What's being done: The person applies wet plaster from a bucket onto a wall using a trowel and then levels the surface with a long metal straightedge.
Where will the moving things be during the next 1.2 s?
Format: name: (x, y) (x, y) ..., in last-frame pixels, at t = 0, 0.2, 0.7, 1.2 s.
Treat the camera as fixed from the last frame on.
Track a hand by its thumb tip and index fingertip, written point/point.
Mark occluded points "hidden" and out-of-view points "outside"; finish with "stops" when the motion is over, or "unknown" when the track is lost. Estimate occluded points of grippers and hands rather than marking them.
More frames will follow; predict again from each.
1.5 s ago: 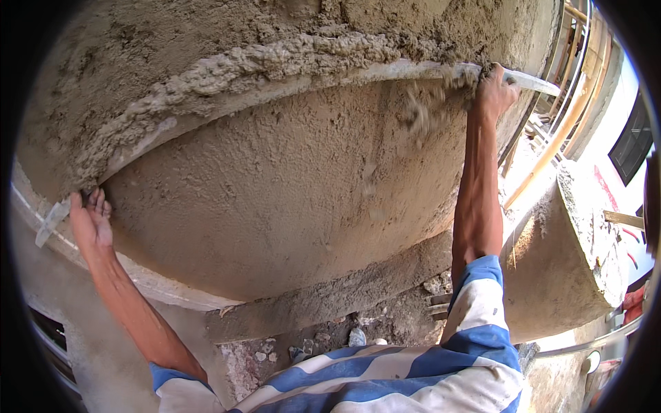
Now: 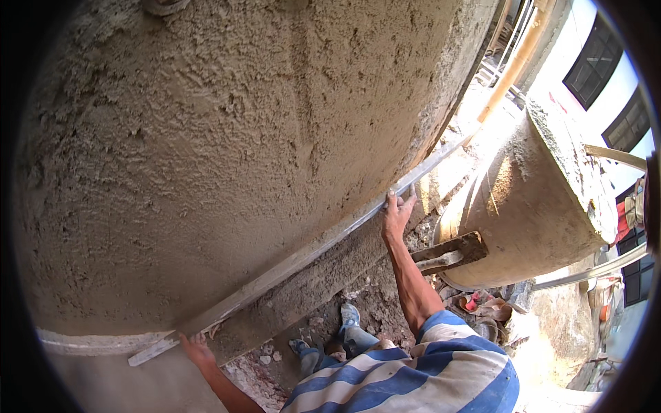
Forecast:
long metal straightedge: (310, 251) (295, 239) (225, 234) (157, 226)
left hand: (178, 336)/(181, 332) (166, 337)/(170, 332) (112, 327)/(122, 324) (72, 310)/(83, 306)
right hand: (391, 193)/(409, 185) (387, 169)/(404, 162) (409, 99)/(427, 95) (441, 66)/(440, 67)

